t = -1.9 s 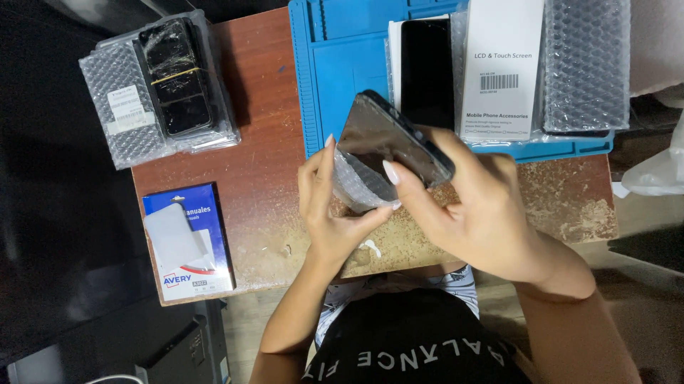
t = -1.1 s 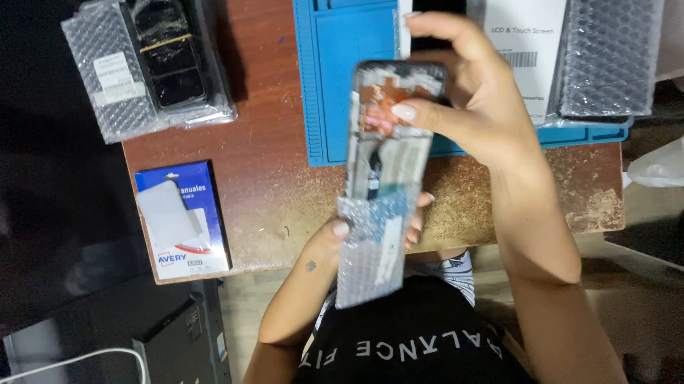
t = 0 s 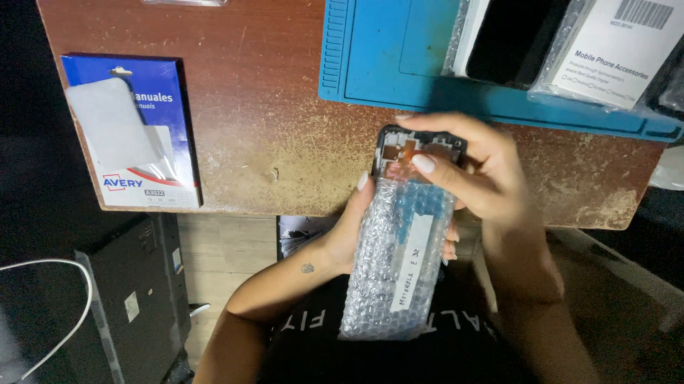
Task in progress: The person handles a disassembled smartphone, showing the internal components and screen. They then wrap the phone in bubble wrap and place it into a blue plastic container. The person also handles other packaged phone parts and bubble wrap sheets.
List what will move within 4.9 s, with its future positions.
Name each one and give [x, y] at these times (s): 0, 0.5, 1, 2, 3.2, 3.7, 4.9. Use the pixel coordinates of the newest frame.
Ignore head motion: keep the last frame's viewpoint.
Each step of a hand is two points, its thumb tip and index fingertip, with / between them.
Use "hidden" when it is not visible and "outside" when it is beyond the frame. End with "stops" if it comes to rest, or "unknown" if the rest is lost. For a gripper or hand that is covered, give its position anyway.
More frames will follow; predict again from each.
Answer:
phone screen assembly with copper patch: [406, 208] [400, 264] [415, 163] [427, 166] hidden hidden hidden
bubble wrap sleeve with handwritten tape label: [398, 259] [401, 272] [420, 169] [451, 175] [501, 16] outside outside
left hand: [368, 179]/[442, 193] [367, 189]/[444, 212] [396, 155]/[402, 121] [407, 173]/[410, 169] [455, 35]/[423, 63] outside/[457, 20] outside
right hand: [418, 161]/[405, 125] [409, 217]/[396, 196] [438, 131]/[425, 123] [458, 175]/[454, 175] outside outside unknown

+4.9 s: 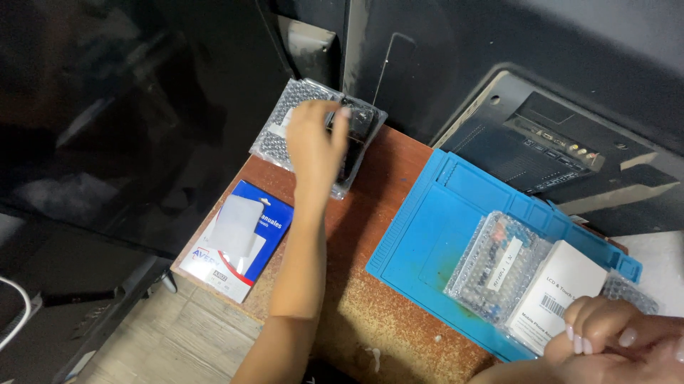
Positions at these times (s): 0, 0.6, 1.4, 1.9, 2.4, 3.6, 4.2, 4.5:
bubble wrap sleeve with printed label: [282, 123] [301, 115] [356, 101] [417, 146] [421, 177] [426, 197] [408, 220] [397, 233]
phone screen assembly with silver back and flex cable: hidden hidden [363, 106] [425, 151] [424, 181] [438, 205] [422, 224] [417, 232]
left hand: [344, 110]/[340, 111] [320, 140]/[280, 111] [332, 105]/[377, 88] [414, 196]/[440, 141] [463, 224]/[468, 147] [377, 203]/[466, 144] [417, 244]/[452, 177] [403, 247]/[437, 165]
right hand: [679, 347]/[625, 334] [622, 308]/[582, 305] [580, 294]/[554, 292] [466, 221]/[418, 218] [470, 228]/[471, 223] [499, 275]/[473, 255] [493, 242]/[469, 246] [464, 234]/[457, 219]

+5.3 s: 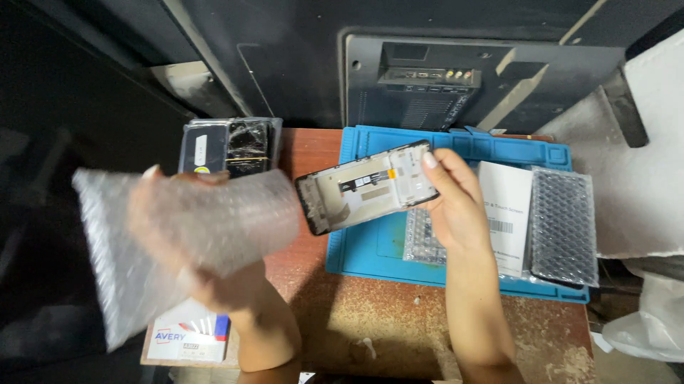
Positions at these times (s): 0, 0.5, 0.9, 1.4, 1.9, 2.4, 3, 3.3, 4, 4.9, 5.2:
bubble wrap sleeve with printed label: [187, 237] [337, 185] [349, 199] [350, 184] stops
phone screen assembly with silver back and flex cable: [369, 188] [408, 240] [410, 242] [415, 234] [423, 206] [450, 213] [418, 218] [380, 222] [373, 209] [413, 228] [417, 227]
left hand: [196, 266]/[151, 180] [364, 203]/[325, 165] [371, 208]/[344, 161] [398, 217]/[415, 205] [380, 224]/[392, 174] [370, 249]/[386, 192] [326, 209]/[324, 169] [378, 212]/[279, 148] [360, 212]/[351, 212] [305, 207]/[305, 213] [313, 206]/[309, 214]
right hand: [428, 159]/[423, 167] [446, 191]/[442, 184] [423, 198]/[422, 190] [440, 175]/[440, 164] [498, 159]/[498, 139] [553, 188]/[557, 152] [518, 236]/[521, 190] [463, 225]/[448, 193] [458, 230]/[444, 194] [530, 229]/[515, 196] [538, 231]/[518, 198]

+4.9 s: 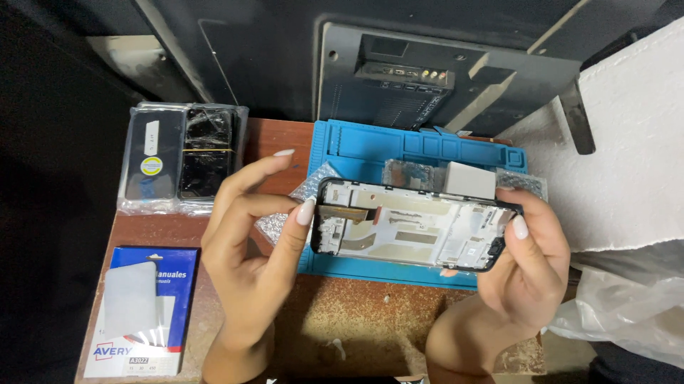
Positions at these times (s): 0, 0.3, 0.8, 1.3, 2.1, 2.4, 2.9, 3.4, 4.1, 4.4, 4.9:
phone screen assembly with silver back and flex cable: [411, 226] [416, 225] [396, 228] [388, 231] [389, 231] [390, 231] [383, 226] [381, 225] [428, 192] [427, 195] [368, 207]
left hand: [302, 203]/[300, 210] [309, 202]/[303, 210] [334, 238]/[342, 177] [355, 232]/[346, 211] [386, 234]/[322, 235] [385, 233]/[319, 239] [380, 222]/[327, 237] [375, 225]/[347, 223] [361, 238]/[334, 239] [352, 227]/[327, 238] [293, 183]/[290, 191]
right hand: [519, 227]/[504, 194] [527, 229]/[507, 196] [493, 219]/[467, 191] [480, 218]/[453, 188] [504, 229]/[413, 191] [516, 226]/[409, 186] [470, 222]/[444, 199] [444, 223]/[435, 195] [519, 202]/[516, 162] [509, 202]/[509, 170] [425, 261]/[428, 240]

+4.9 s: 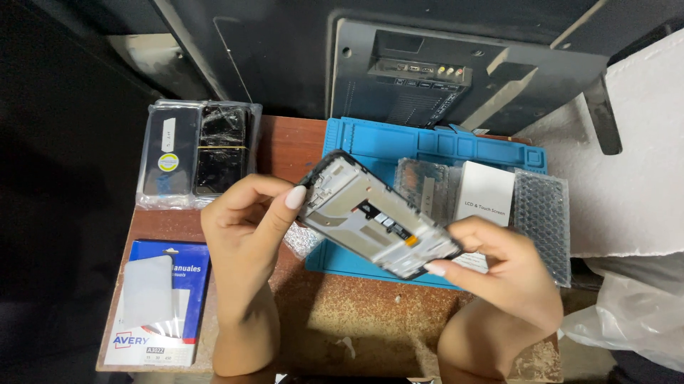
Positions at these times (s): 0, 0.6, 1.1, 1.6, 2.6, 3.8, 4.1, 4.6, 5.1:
phone screen assembly with silver back and flex cable: [376, 215] [370, 276] [383, 279] [427, 221] [438, 204] [443, 217] [447, 221] [442, 248] [410, 277]
left hand: [300, 192]/[298, 199] [379, 238]/[367, 243] [391, 262]/[386, 235] [371, 240]/[384, 222] [355, 220]/[376, 209] [356, 232]/[379, 211] [355, 233]/[378, 212] [359, 274]/[380, 240] [370, 307]/[359, 297]
right hand: [435, 271]/[439, 249] [406, 261]/[406, 263] [421, 264]/[412, 261] [485, 205]/[477, 179] [501, 194]/[492, 168] [511, 209]/[509, 168] [520, 217]/[508, 189] [519, 247]/[502, 218] [465, 252]/[446, 265]

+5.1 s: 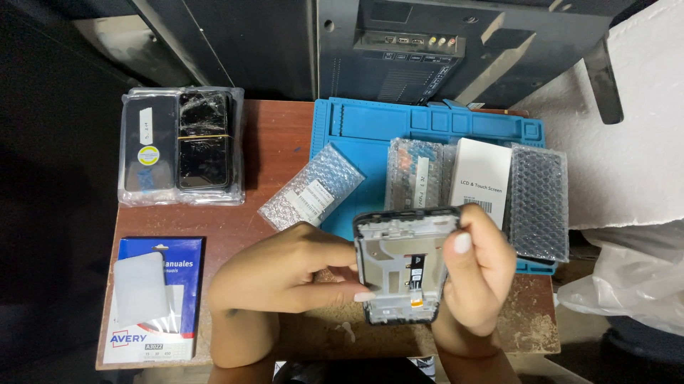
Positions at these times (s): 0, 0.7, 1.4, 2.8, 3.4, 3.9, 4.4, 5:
phone screen assembly with silver back and flex cable: [404, 265] [399, 259] [404, 249] [404, 221] [399, 220] [399, 221] [388, 207] [369, 212]
left hand: [364, 298]/[353, 287] [364, 274]/[370, 271] [368, 262]/[335, 268] [363, 210]/[373, 201] [359, 205]/[374, 200] [360, 204]/[376, 199] [350, 196]/[366, 191] [344, 225]/[363, 207]
right hand: [461, 237]/[442, 249] [463, 220]/[453, 263] [457, 219]/[441, 210] [448, 250]/[441, 233] [427, 265]/[438, 253] [419, 269]/[433, 258] [413, 251]/[426, 240] [402, 236]/[409, 226]

